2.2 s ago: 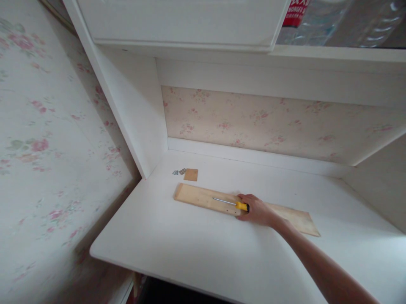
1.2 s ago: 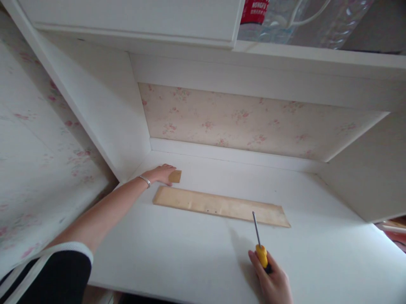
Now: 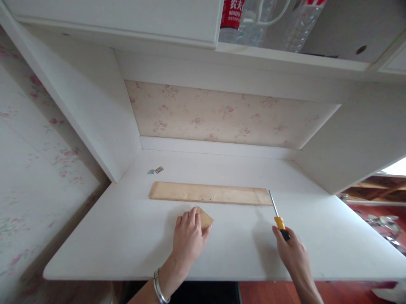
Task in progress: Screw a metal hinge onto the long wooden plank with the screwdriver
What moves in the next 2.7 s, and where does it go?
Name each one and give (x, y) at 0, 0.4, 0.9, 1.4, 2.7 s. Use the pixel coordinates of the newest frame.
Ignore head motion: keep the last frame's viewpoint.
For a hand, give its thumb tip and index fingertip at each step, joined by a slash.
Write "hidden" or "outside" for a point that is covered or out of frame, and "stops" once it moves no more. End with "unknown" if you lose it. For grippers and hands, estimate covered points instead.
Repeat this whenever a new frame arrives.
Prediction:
yellow and black screwdriver: (280, 223) (298, 223) (285, 219) stops
left hand: (208, 226)/(203, 215) (203, 233)/(200, 220) (207, 230)/(213, 224) (209, 232)/(217, 228) (203, 235)/(219, 238)
right hand: (275, 225)/(278, 229) (294, 225)/(299, 229) (281, 222)/(286, 222) (286, 225)/(293, 224) unknown

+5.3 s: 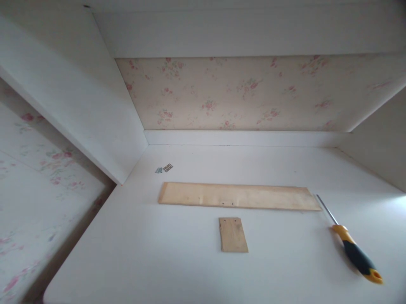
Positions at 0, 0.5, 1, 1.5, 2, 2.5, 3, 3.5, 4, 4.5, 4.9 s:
small metal hinge: (168, 167) (168, 167) (168, 167) (168, 167) (168, 167) (171, 170) (172, 171) (192, 180) (225, 211) (225, 209) (225, 206)

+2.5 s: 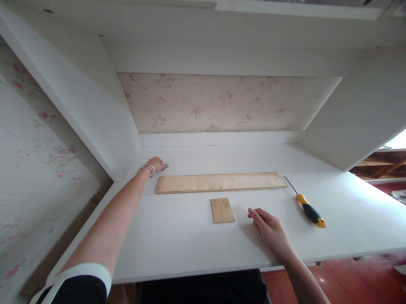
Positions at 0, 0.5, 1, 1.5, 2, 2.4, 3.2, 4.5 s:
small metal hinge: (166, 166) (168, 167) (186, 167) (215, 187) stops
left hand: (164, 169)/(162, 166) (166, 170)/(165, 170) (188, 166)/(186, 166) (211, 186)/(209, 183) (210, 184)/(210, 184) (211, 185)/(213, 187) stops
right hand: (250, 210)/(249, 219) (250, 211)/(249, 221) (239, 193)/(239, 203) (220, 185)/(220, 193) (221, 186)/(218, 190) stops

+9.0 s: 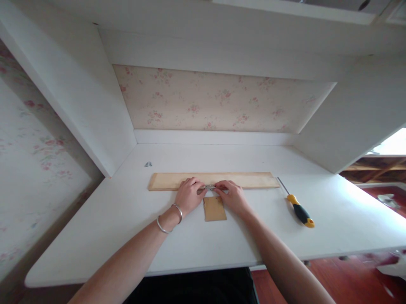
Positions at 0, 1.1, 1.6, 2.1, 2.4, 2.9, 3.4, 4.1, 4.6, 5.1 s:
yellow and black screwdriver: (292, 199) (292, 199) (292, 199) (305, 198) (243, 209) (209, 220) (209, 221) (209, 223) (216, 216) (257, 173)
small metal screw: hidden hidden hidden (142, 158) (163, 159) (181, 172) (183, 173) (184, 175) (191, 168) (214, 171)
left hand: (206, 190)/(205, 187) (148, 163)/(143, 164) unknown
right hand: (217, 189)/(216, 186) (293, 194)/(299, 192) (290, 201)/(296, 201) (303, 199)/(300, 204) (248, 215)/(243, 224) (212, 226)/(209, 234) (213, 227)/(210, 234) (213, 227)/(210, 236) (220, 224)/(215, 222) (284, 171)/(289, 167)

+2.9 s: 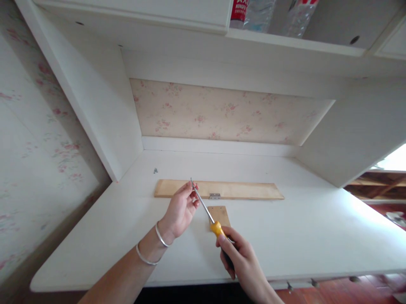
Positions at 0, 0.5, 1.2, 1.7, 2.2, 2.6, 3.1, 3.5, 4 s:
yellow and black screwdriver: (217, 229) (218, 229) (217, 231) (224, 225) (265, 184) (251, 175) (237, 174) (227, 173) (227, 170)
small metal screw: (191, 180) (193, 181) (193, 183) (199, 177) (222, 180) (223, 192) stops
left hand: (196, 184)/(195, 187) (198, 185)/(198, 188) (196, 186)/(198, 190) (197, 184)/(202, 188) (213, 198)/(214, 193) (214, 198)/(216, 195) stops
right hand: (220, 234)/(216, 243) (222, 235)/(217, 243) (222, 236)/(218, 246) (228, 233)/(223, 231) (291, 183)/(295, 180) (263, 160)/(267, 158) (243, 160)/(247, 157) (227, 159)/(227, 150) (224, 154)/(221, 148)

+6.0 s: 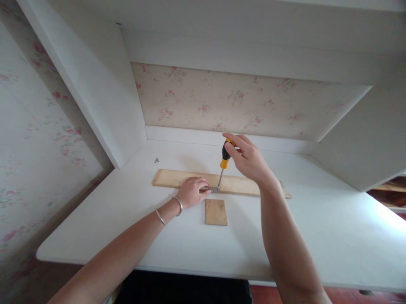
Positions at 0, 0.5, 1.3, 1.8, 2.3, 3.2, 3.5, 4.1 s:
right hand: (229, 146)/(223, 136) (228, 147)/(221, 137) (225, 150)/(221, 139) (222, 153)/(221, 138) (226, 150)/(221, 136) (224, 152)/(223, 140) (226, 154)/(224, 138) (231, 151)/(225, 137)

